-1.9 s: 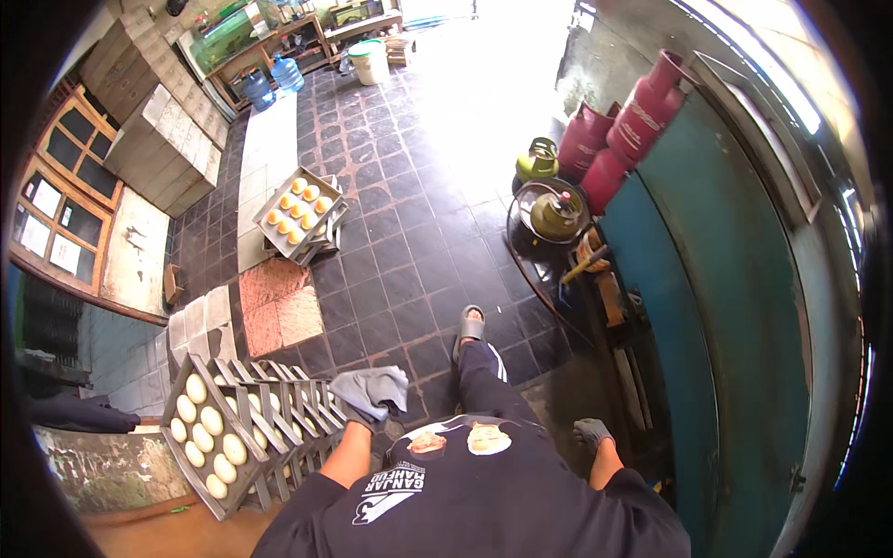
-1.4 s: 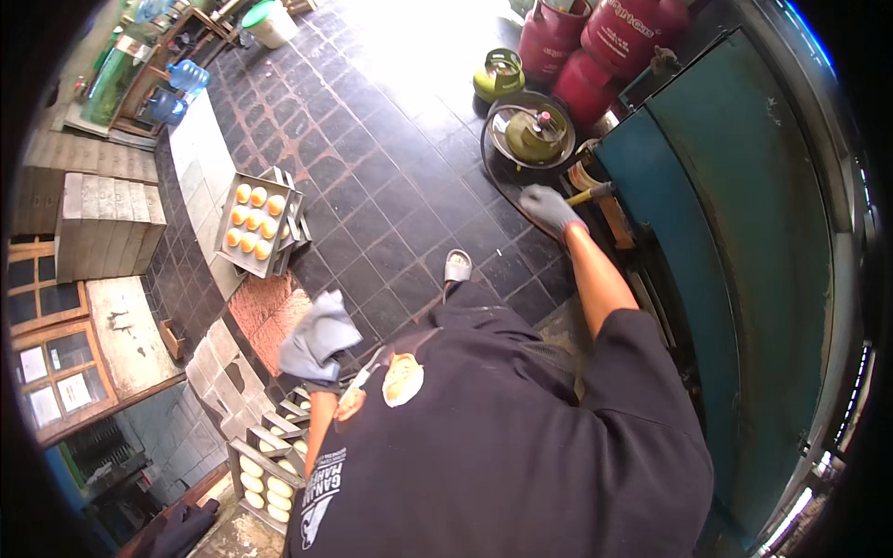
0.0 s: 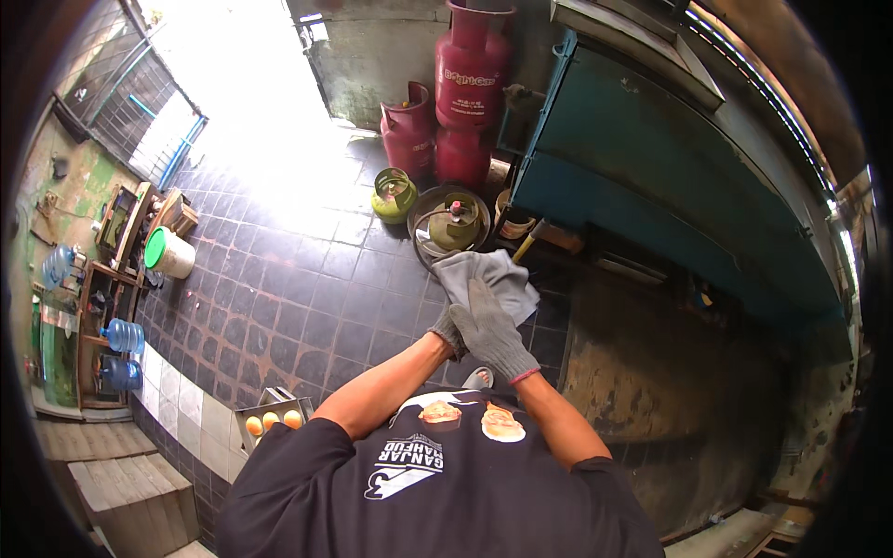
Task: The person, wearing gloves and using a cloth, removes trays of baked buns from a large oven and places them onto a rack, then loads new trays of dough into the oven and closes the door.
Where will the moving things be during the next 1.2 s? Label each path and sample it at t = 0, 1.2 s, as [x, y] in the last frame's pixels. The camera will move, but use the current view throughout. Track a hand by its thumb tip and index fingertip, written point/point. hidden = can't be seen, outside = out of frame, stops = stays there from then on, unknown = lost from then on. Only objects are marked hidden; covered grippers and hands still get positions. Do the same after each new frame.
light blue-grey cloth: [491, 282] [461, 234]
left hand: [473, 283]/[489, 272] [453, 235]/[469, 227]
right hand: [449, 313]/[473, 282] [410, 226]/[427, 219]

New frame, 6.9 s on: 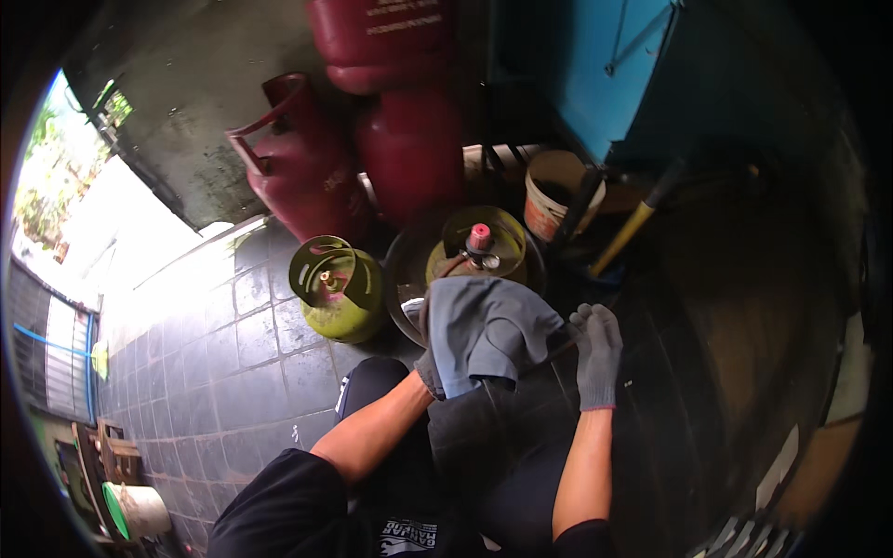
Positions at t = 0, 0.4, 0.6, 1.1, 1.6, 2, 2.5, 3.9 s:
light blue-grey cloth: hidden [478, 362] [455, 392] hidden hidden hidden hidden hidden
right hand: [601, 317]/[597, 306] [594, 346]/[585, 368] [581, 394]/[567, 408] unknown

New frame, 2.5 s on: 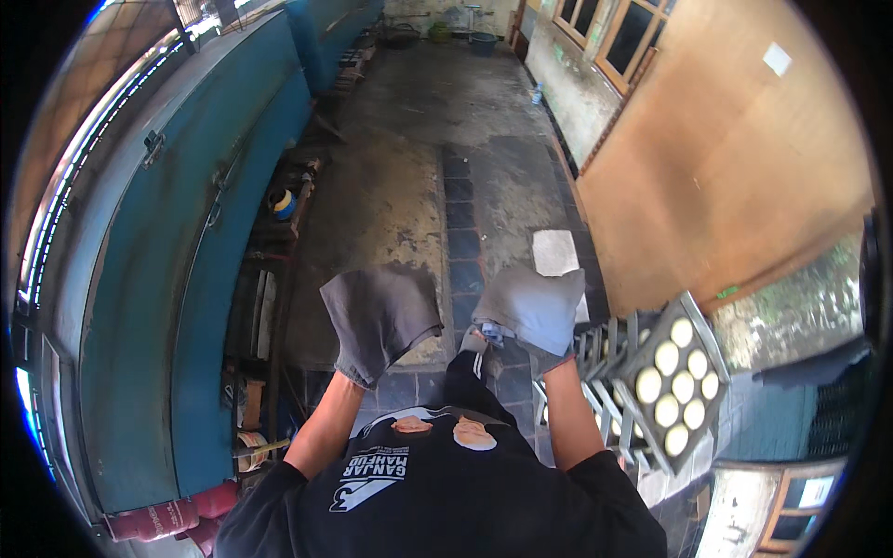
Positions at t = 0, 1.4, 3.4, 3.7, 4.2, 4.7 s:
light blue-grey cloth: [530, 310] [373, 85] [283, 135] [280, 123] [279, 124] [283, 100]
dark grey-brown cloth: [380, 318] [306, 83] [258, 205] [259, 196] [265, 223] [249, 186]
long teal oven door: [174, 230] [174, 230] [234, 242] [232, 234] [228, 236] [222, 210]
left hand: [382, 305]/[392, 284] [311, 69]/[315, 77] [251, 201]/[243, 206] [249, 194]/[245, 192] [256, 222]/[255, 217] [236, 186]/[240, 184]
right hand: [532, 307]/[539, 283] [368, 85]/[361, 84] [273, 132]/[263, 133] [263, 115]/[264, 126] [272, 115]/[264, 127] [264, 101]/[263, 112]

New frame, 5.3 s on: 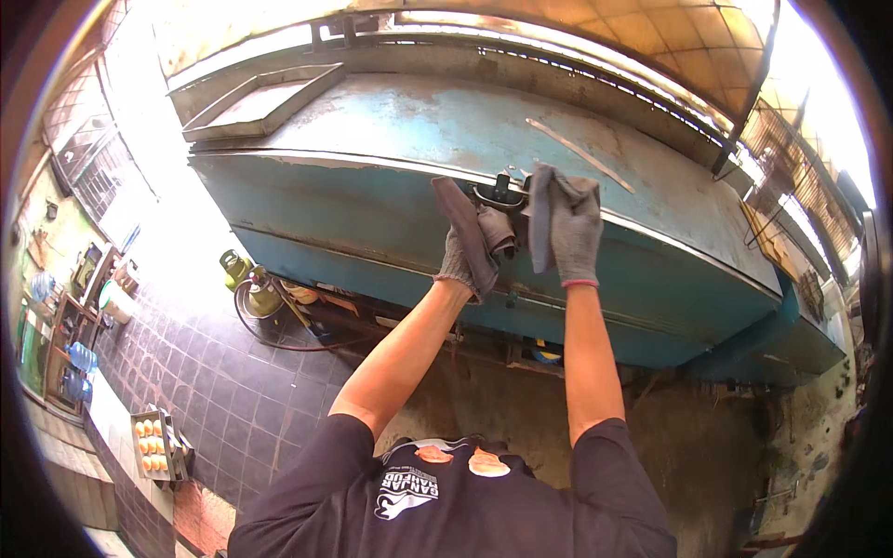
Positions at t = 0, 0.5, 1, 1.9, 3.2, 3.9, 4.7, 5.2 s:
light blue-grey cloth: [555, 206] [548, 306] [500, 434] outside outside outside [464, 543] [470, 482]
dark grey-brown cloth: [474, 232] [451, 278] [405, 392] outside outside outside outside [321, 485]
left hand: [480, 210]/[493, 204] [461, 259]/[463, 258] [425, 390]/[434, 385] outside outside outside [329, 550]/[331, 548] [336, 473]/[334, 464]
right hand: [559, 188]/[568, 186] [561, 296]/[564, 259] [540, 406]/[501, 408] [504, 539]/[465, 544] outside outside [470, 517]/[438, 528] [463, 479]/[463, 475]

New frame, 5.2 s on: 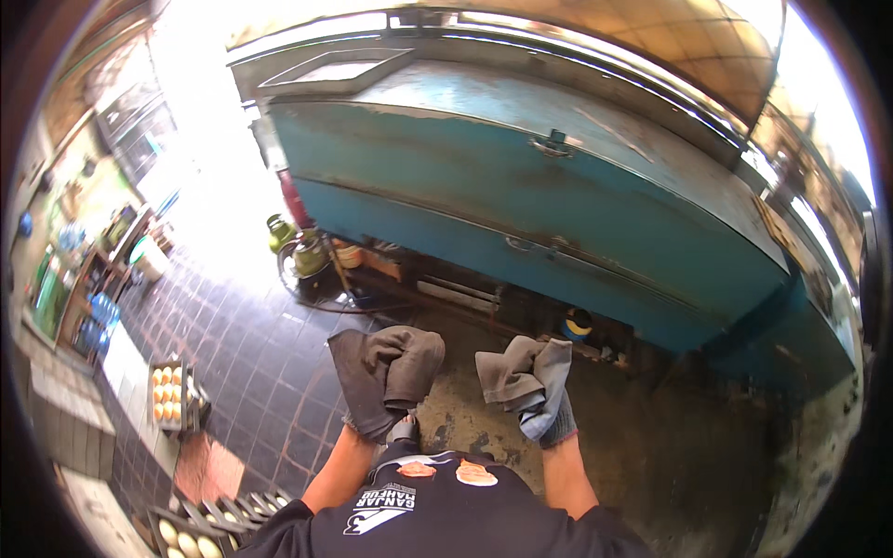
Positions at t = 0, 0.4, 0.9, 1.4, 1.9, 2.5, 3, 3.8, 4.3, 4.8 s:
light blue-grey cloth: [526, 379] [523, 356] [504, 353] [511, 345] [528, 345] [557, 364] [587, 358] [609, 225] [575, 160] [602, 303]
dark grey-brown cloth: [385, 374] [388, 304] [390, 302] [390, 314] [397, 321] [433, 320] [448, 317] [511, 198] [535, 177] [526, 270]
long teal oven door: [537, 193] [537, 193] [537, 193] [537, 193] [537, 193] [537, 193] [537, 193] [537, 193] [538, 182] [547, 245]
left hand: [403, 361]/[403, 351] [412, 305]/[407, 289] [401, 290]/[407, 283] [408, 307]/[403, 296] [402, 306]/[410, 305] [438, 303]/[447, 299] [458, 297]/[461, 293] [507, 174]/[530, 186] [544, 160]/[557, 161] [530, 254]/[538, 254]
right hand: [520, 377]/[521, 371] [517, 351]/[521, 341] [505, 340]/[508, 336] [509, 318]/[504, 309] [525, 316]/[518, 306] [565, 342]/[562, 330] [589, 343]/[587, 328] [613, 215]/[603, 218] [576, 149]/[586, 151] [588, 289]/[578, 290]

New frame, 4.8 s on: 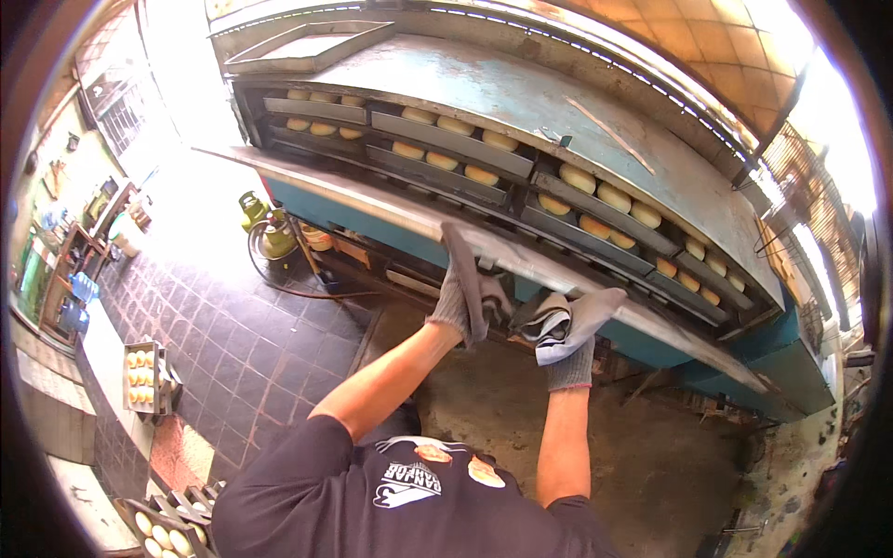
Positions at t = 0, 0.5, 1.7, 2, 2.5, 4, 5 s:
light blue-grey cloth: [565, 321] [509, 381] [370, 246] [356, 159] [342, 167] [641, 269] [624, 493]
dark grey-brown cloth: [474, 286] [431, 348] [216, 294] [187, 278] [190, 276] [506, 399] [462, 404]
long teal oven door: [502, 254] [476, 283] [419, 288] stops
metal tray of baked buns: [320, 135] [320, 135] [320, 135] [300, 139] [286, 147] [248, 193] [248, 193]
metal tray of baked buns: [438, 167] [438, 167] [438, 167] [438, 174] [430, 187] [380, 235] [380, 235]
metal tray of baked buns: [590, 233] [590, 233] [590, 233] [590, 233] [590, 233] [572, 231] [576, 340]
metal tray of baked buns: [685, 286] [685, 286] [685, 286] [685, 286] [685, 286] [690, 285] [695, 380]
left hand: [480, 266]/[490, 267] [425, 319]/[445, 326] [227, 278]/[230, 274] [196, 266]/[197, 264] [196, 266]/[197, 261] [513, 389]/[522, 380] [474, 391]/[472, 403]
right hand: [550, 304]/[539, 304] [535, 353]/[512, 356] [359, 223]/[359, 229] [350, 156]/[356, 144] [328, 186]/[332, 181] [626, 271]/[632, 265] [624, 485]/[627, 475]

